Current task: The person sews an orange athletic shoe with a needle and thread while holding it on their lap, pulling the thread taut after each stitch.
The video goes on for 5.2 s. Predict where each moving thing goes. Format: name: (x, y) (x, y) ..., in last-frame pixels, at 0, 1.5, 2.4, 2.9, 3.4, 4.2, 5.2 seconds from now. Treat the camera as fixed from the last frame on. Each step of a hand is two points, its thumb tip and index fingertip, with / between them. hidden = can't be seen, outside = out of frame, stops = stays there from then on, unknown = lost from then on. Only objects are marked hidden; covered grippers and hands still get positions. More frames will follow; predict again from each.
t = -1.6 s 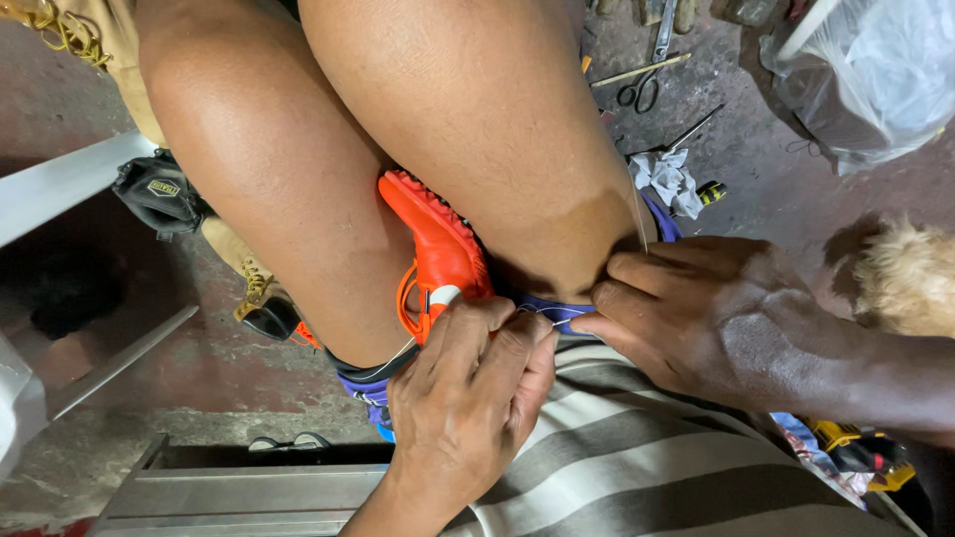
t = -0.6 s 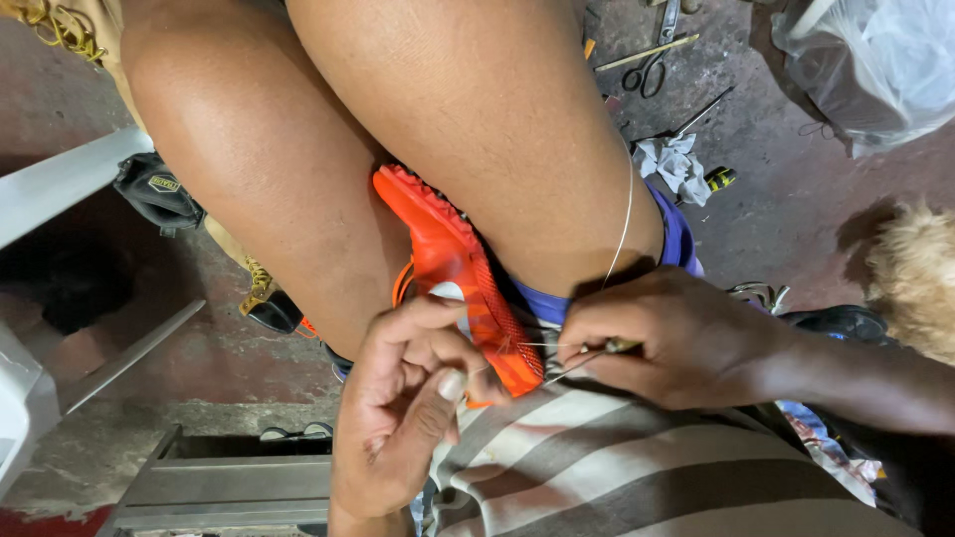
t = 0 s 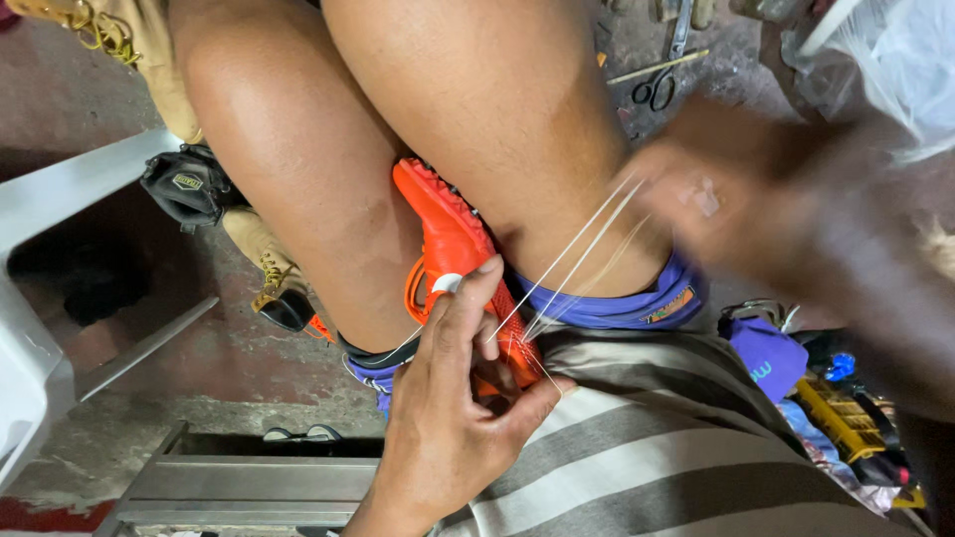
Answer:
orange spiked athletic shoe: (460, 265) (479, 268) (467, 274) (467, 281) (473, 283) (468, 269) (390, 280)
wooden-handled stitching awl: (701, 197) (570, 315) (606, 299) (633, 287) (572, 290) (570, 282) hidden
white sewing thread: (575, 261) (578, 233) (595, 225) (543, 315) (604, 226) (604, 213) (511, 239)
left hand: (563, 397)/(486, 263) (468, 377)/(432, 423) (462, 346)/(456, 370) (443, 363)/(440, 328) (475, 364)/(461, 375) (499, 360)/(476, 338) (364, 379)/(384, 301)
right hand: (603, 274)/(589, 252) (527, 365)/(507, 265) (540, 382)/(512, 270) (578, 316)/(598, 316) (540, 311)/(566, 323) (535, 292)/(562, 311) (752, 157)/(715, 142)

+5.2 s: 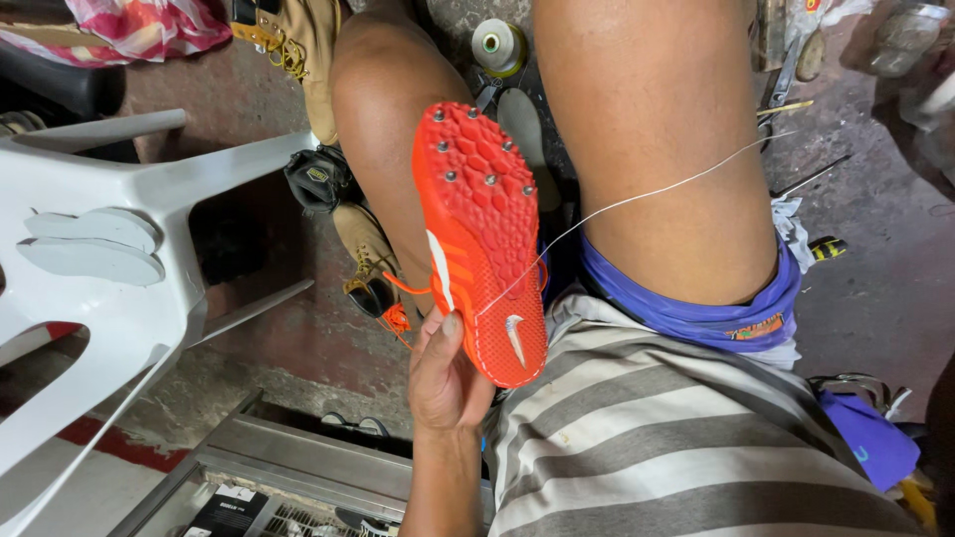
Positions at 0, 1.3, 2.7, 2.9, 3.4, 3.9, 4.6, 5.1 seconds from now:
orange spiked athletic shoe: (482, 246) (524, 249) (571, 260) (584, 263) (555, 252) (550, 275) stops
wooden-handled stitching awl: hidden (570, 302) (671, 296) (693, 281) (670, 292) (585, 310) (589, 306) (592, 303)
white sewing thread: (597, 213) (597, 213) (441, 332) (429, 344) (572, 213) (612, 200) (618, 187) (615, 189)
left hand: (447, 321)/(472, 267) (545, 331)/(537, 309) (387, 364)/(366, 343) (518, 362)/(496, 346) (502, 371)/(512, 375) (543, 334)/(548, 324) (550, 322)/(560, 315) (546, 327)/(554, 317)
right hand: (822, 153)/(790, 144) (626, 321)/(591, 288) (638, 307)/(624, 302) (659, 304)/(643, 290) (636, 303)/(611, 282) (615, 323)/(586, 303) (635, 311)/(594, 291) (629, 335)/(631, 300)

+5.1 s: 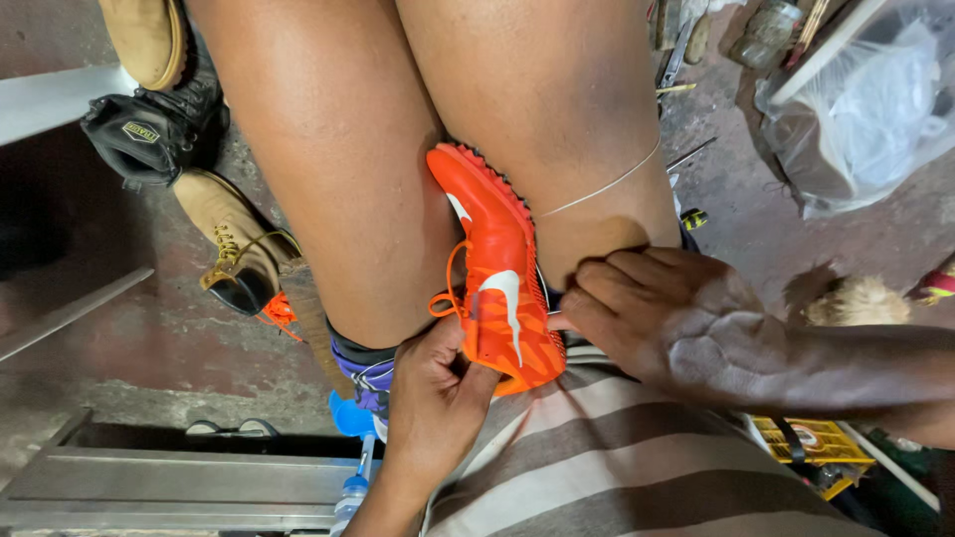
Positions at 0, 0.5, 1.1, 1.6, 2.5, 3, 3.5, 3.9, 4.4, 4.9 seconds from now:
orange spiked athletic shoe: (501, 274) (496, 285) (494, 248) (507, 255) (483, 265) (491, 263) (491, 265) (499, 270) (517, 258) (520, 266)
wooden-handled stitching awl: (552, 313) (628, 261) (601, 300) (604, 305) (610, 315) (619, 370) (615, 350) (611, 335) (608, 318) (610, 320)
white sewing thread: (597, 192) (582, 291) (603, 303) (612, 190) (624, 263) (641, 263) (624, 265) (642, 244) (577, 288) (579, 290)
left hand: (501, 342)/(507, 328) (443, 364)/(449, 346) (583, 331)/(587, 297) (564, 320)/(556, 310) (488, 343)/(479, 272) (588, 391)/(552, 277) (598, 394)/(517, 260) (528, 398)/(521, 367) (460, 344)/(440, 340) (450, 365)/(433, 379)
right hand: (593, 347)/(595, 310) (656, 271)/(699, 261) (620, 319)/(668, 279) (614, 341)/(622, 301) (584, 338)/(568, 288) (576, 391)/(563, 359) (698, 267)/(685, 228) (596, 350)/(564, 312) (560, 355)/(554, 271) (551, 362)/(556, 260)

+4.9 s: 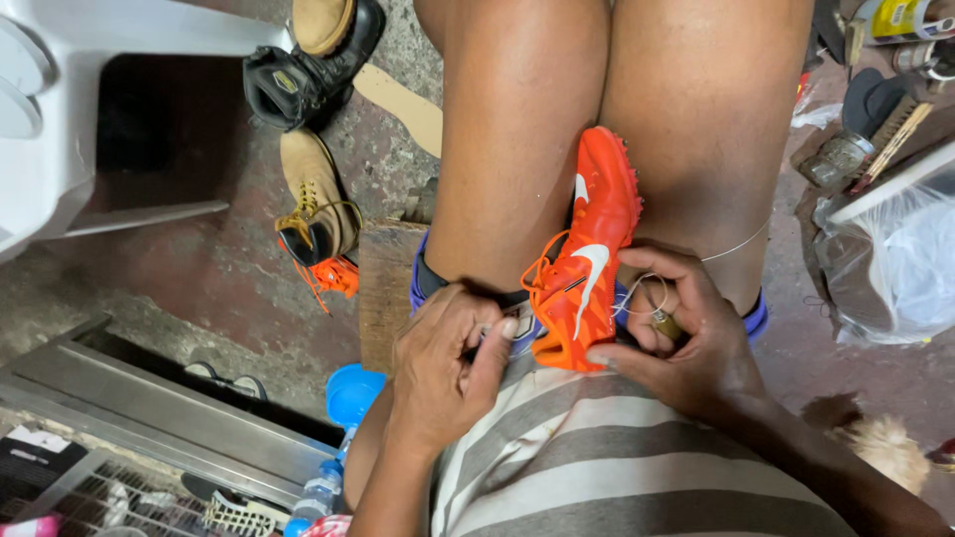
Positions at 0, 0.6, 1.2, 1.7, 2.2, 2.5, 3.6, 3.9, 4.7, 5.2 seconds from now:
orange spiked athletic shoe: (591, 254) (564, 245) (566, 252) (565, 253) (560, 256) (564, 253) (555, 262) (559, 253) (579, 253) (549, 248)
wooden-handled stitching awl: (666, 322) (642, 309) (651, 315) hidden hidden hidden (717, 267) (708, 249) (686, 235) (895, 201)
white sewing thread: (649, 280) (697, 243) (729, 232) (734, 232) (762, 227) (739, 242) (683, 240) (784, 162) (687, 200) (728, 240)
left hand: (505, 323)/(488, 330) (398, 311)/(387, 319) (558, 316)/(546, 304) (559, 313)/(543, 301) (540, 321)/(513, 328) (553, 325)/(553, 290) (539, 316)/(496, 339) (546, 307)/(519, 321) (549, 346)/(553, 290) (542, 328)/(550, 315)
right hand: (595, 352)/(628, 254) (577, 346)/(599, 249) (585, 346)/(602, 252) (671, 383)/(675, 259) (664, 341)/(670, 335) (756, 270)/(750, 289) (679, 256)/(685, 282) (668, 253)/(682, 273) (645, 210)/(656, 235) (879, 218)/(835, 235)

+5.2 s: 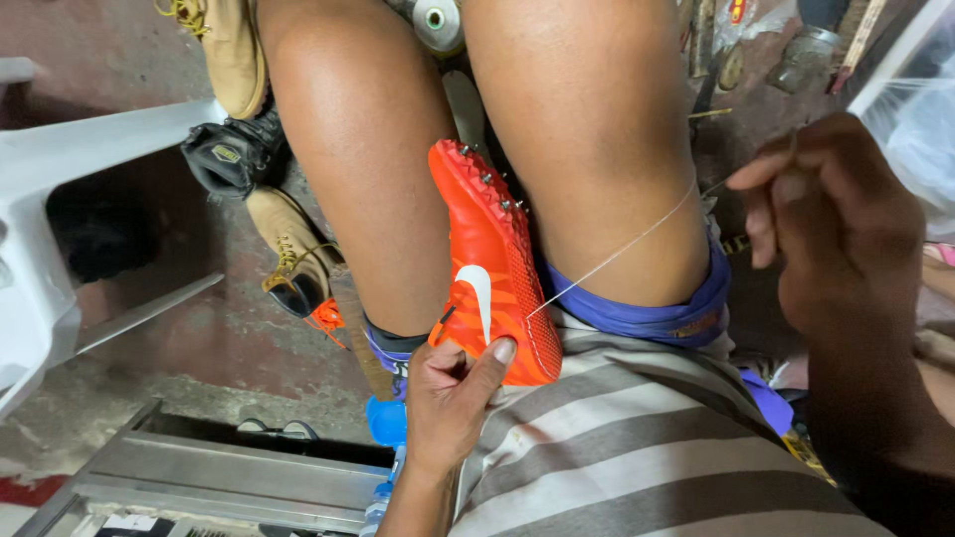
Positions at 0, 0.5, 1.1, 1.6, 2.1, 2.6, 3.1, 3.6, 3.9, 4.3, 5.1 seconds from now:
orange spiked athletic shoe: (492, 272) (490, 275) (491, 273) (499, 265) (505, 260) (577, 284) (585, 255) (571, 262) (568, 256) (522, 281) (521, 280)
wooden-handled stitching awl: (792, 155) (540, 315) (537, 312) (541, 302) hidden hidden hidden hidden hidden (650, 278) hidden
white sewing thread: (612, 258) (613, 236) (613, 236) (613, 236) (613, 236) (237, 426) (195, 404) (226, 392) (265, 369) (276, 442) (619, 252)
left hand: (504, 350)/(510, 335) (508, 355)/(506, 332) (514, 352)/(512, 327) (526, 342)/(519, 318) (529, 336)/(523, 319) (327, 406)/(299, 390) (467, 368)/(447, 332) (430, 387)/(415, 360) (449, 365)/(436, 348) (491, 401)/(496, 396) (519, 331)/(525, 322)
right hand: (782, 176)/(745, 202) (596, 337)/(553, 306) (604, 335)/(549, 297) (597, 338)/(548, 293) (558, 331)/(548, 305) (641, 316)/(631, 293) (641, 283)/(632, 267) (643, 291)/(633, 278) (640, 276)/(630, 266) (605, 298)/(594, 294) (591, 319)/(567, 302)

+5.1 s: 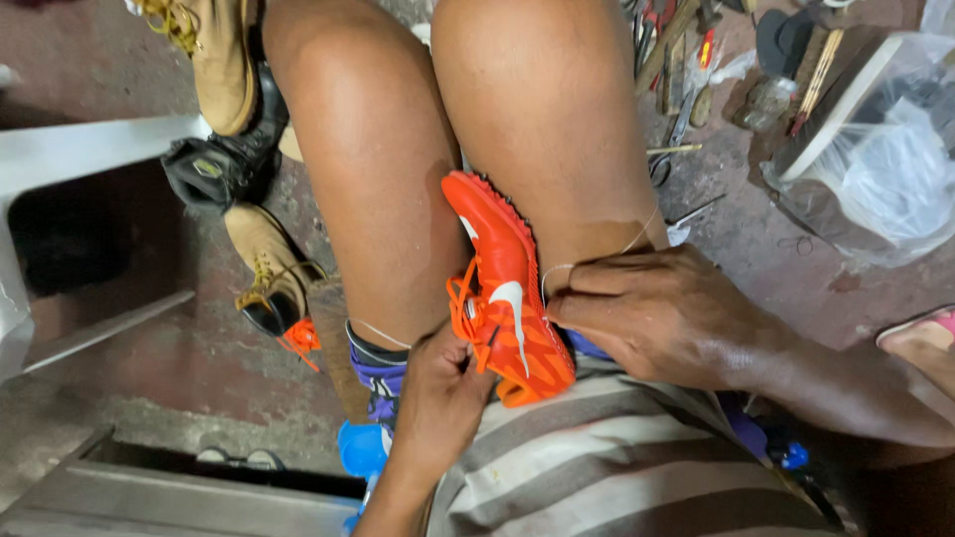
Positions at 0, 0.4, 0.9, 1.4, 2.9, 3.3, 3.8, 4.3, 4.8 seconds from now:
orange spiked athletic shoe: (509, 292) (512, 299) (509, 297) (503, 295) (483, 260) (491, 258) (484, 259) (491, 300) (503, 284)
wooden-handled stitching awl: hidden hidden (539, 316) (607, 279) (643, 322) (638, 322) (631, 321) (625, 321) (597, 320)
white sewing thread: (604, 257) (599, 245) (555, 244) (558, 285) (593, 295) (569, 281) (592, 185) (552, 259) (533, 292)
left hand: (505, 342)/(511, 334) (504, 346)/(506, 332) (500, 346)/(499, 344) (467, 355)/(480, 341) (509, 333)/(526, 267) (570, 357)/(533, 232) (570, 348)/(524, 217) (403, 383)/(388, 326) (440, 359)/(426, 364)
right hand: (576, 329)/(553, 312) (588, 355)/(567, 319) (552, 336)/(594, 317) (632, 291)/(677, 293) (613, 347)/(614, 336) (562, 306)/(564, 292) (739, 254)/(708, 215) (602, 347)/(581, 280) (539, 357)/(550, 266)

